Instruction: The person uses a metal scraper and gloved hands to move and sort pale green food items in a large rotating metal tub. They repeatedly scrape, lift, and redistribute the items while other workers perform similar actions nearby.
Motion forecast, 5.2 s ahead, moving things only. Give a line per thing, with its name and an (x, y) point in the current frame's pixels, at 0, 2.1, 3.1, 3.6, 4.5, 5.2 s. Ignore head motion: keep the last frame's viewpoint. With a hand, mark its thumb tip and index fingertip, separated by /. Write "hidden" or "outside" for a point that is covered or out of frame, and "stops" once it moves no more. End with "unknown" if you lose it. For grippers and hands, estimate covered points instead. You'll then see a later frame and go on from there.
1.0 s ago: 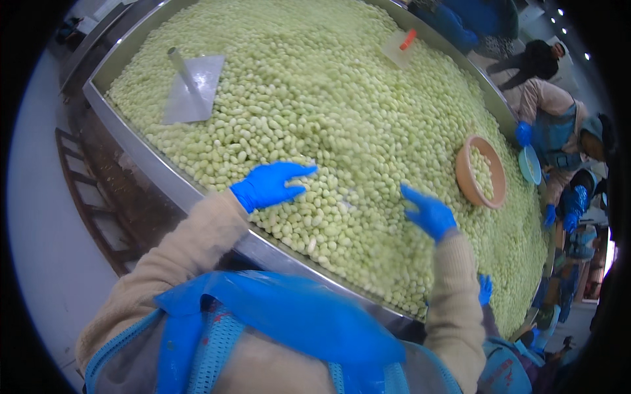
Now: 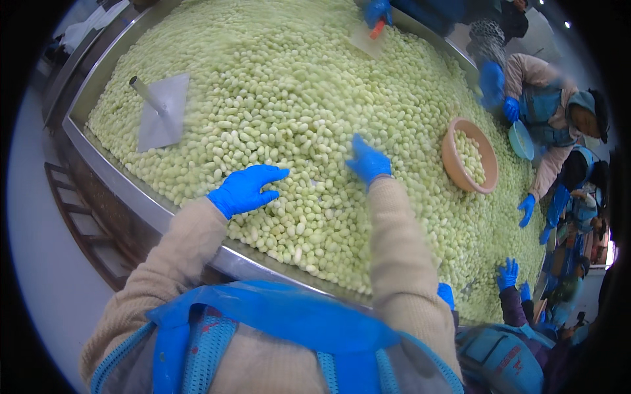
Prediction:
left hand: (277, 195)/(286, 172) (304, 178)/(312, 165) (306, 192)/(317, 178) (312, 195)/(322, 179) (245, 158)/(233, 130) (331, 262)/(352, 230)
right hand: (346, 159)/(354, 138) (426, 175)/(433, 158) (390, 156)/(395, 134) (383, 174)/(383, 160) (275, 145)/(275, 111) (397, 213)/(394, 193)

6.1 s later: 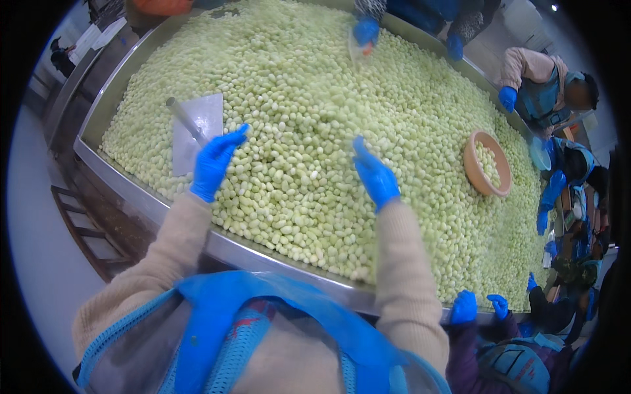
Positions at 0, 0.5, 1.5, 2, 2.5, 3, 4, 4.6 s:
metal scraper with tube handle: (197, 133) (197, 133) (197, 133) (197, 133) (200, 135) (283, 102) (406, 205) (335, 209)
left hand: (235, 145)/(241, 135) (264, 173)/(274, 160) (236, 150)/(244, 141) (211, 166)/(214, 154) (189, 109)/(171, 97) (294, 47)/(302, 51) (434, 222)/(444, 223) (369, 189)/(373, 192)
right hand: (359, 166)/(363, 140) (349, 155)/(360, 140) (479, 176)/(476, 166) (358, 148)/(352, 135) (371, 173)/(365, 155) (385, 279)/(386, 263) (411, 300)/(420, 285) (402, 292)/(407, 275)

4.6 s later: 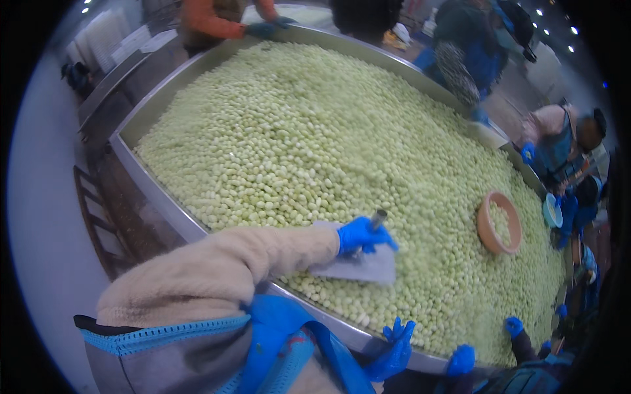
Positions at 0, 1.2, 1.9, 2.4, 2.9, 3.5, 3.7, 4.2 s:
metal scraper with tube handle: (353, 255) (295, 69) (291, 99) (241, 46) (248, 135) (378, 133) (343, 190) (426, 196)
left hand: (387, 240)/(390, 244) (306, 35)/(312, 36) (300, 77)/(298, 80) (230, 14)/(236, 15) (249, 112)/(254, 107) (399, 128)/(405, 130) (368, 191)/(374, 193) (449, 199)/(456, 198)
right hand: (404, 339)/(411, 324) (396, 339)/(401, 332) (397, 346)/(404, 338) (400, 339)/(406, 331) (400, 330)/(407, 320) (396, 331)/(404, 320) (394, 328)/(400, 315) (381, 325)/(385, 311)

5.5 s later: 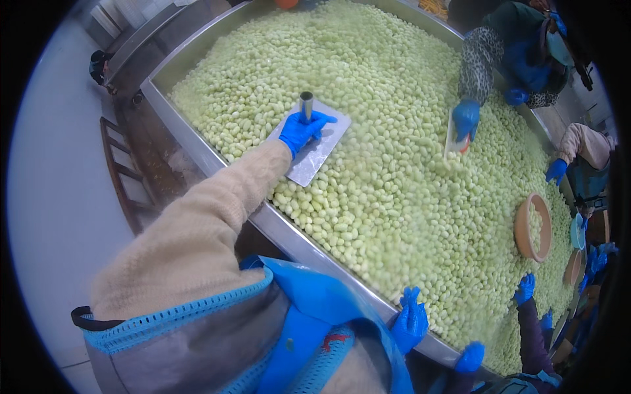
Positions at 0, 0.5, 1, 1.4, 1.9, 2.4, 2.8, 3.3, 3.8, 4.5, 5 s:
metal scraper with tube handle: (310, 142) (261, 131) (264, 128) (271, 132) stops
left hand: (323, 118)/(328, 119) (266, 102)/(268, 97) (256, 109)/(250, 92) (254, 138)/(246, 115) (361, 154)/(372, 143) (373, 165)/(389, 158) (380, 168)/(396, 160) (391, 166)/(406, 165) (387, 161)/(404, 156) (373, 143)/(392, 134) (355, 120)/(373, 109)
right hand: (409, 299)/(409, 292) (407, 304)/(413, 291) (338, 253)/(339, 216) (385, 256)/(378, 250) (472, 289)/(481, 280) (366, 281)/(359, 260) (466, 312)/(466, 296) (426, 175)/(437, 156) (465, 283)/(468, 266) (373, 178)/(374, 161) (466, 292)/(471, 270)

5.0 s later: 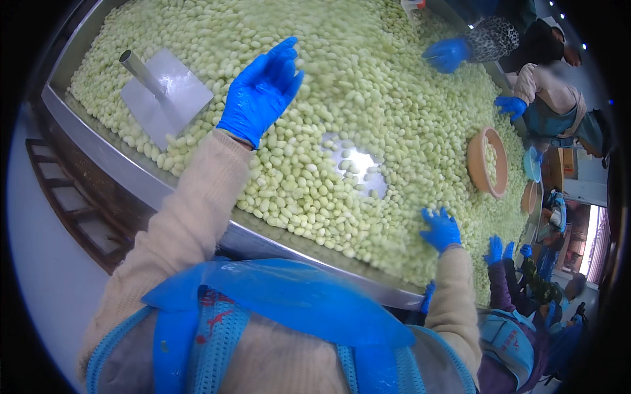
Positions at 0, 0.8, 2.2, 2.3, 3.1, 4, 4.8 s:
left hand: (264, 59)/(289, 43) (244, 60)/(270, 44) (265, 66)/(290, 54) (266, 67)/(291, 55) (267, 68)/(294, 59) stops
right hand: (421, 233)/(424, 210) (365, 152)/(368, 123) (456, 113)/(465, 92) (438, 103)/(446, 81) (414, 150)/(402, 140) (486, 116)/(490, 101) (449, 116)/(451, 97)

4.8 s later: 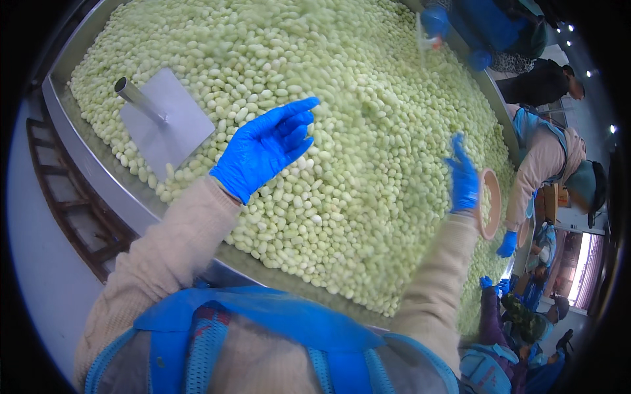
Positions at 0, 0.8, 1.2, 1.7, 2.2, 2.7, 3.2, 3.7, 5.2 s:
left hand: (276, 113)/(305, 102) (278, 115)/(307, 106) (281, 115)/(311, 108) (278, 119)/(308, 110) (280, 117)/(312, 111) (278, 115)/(310, 105) (278, 119)/(310, 113) (287, 124)/(315, 119) (285, 126)/(313, 120)
right hand: (452, 161)/(455, 141) (393, 132)/(393, 119) (493, 180)/(502, 165) (424, 139)/(422, 135) (444, 177)/(444, 160) (394, 165)/(393, 148) (423, 126)/(424, 104) (394, 120)/(396, 116) (417, 149)/(421, 141)

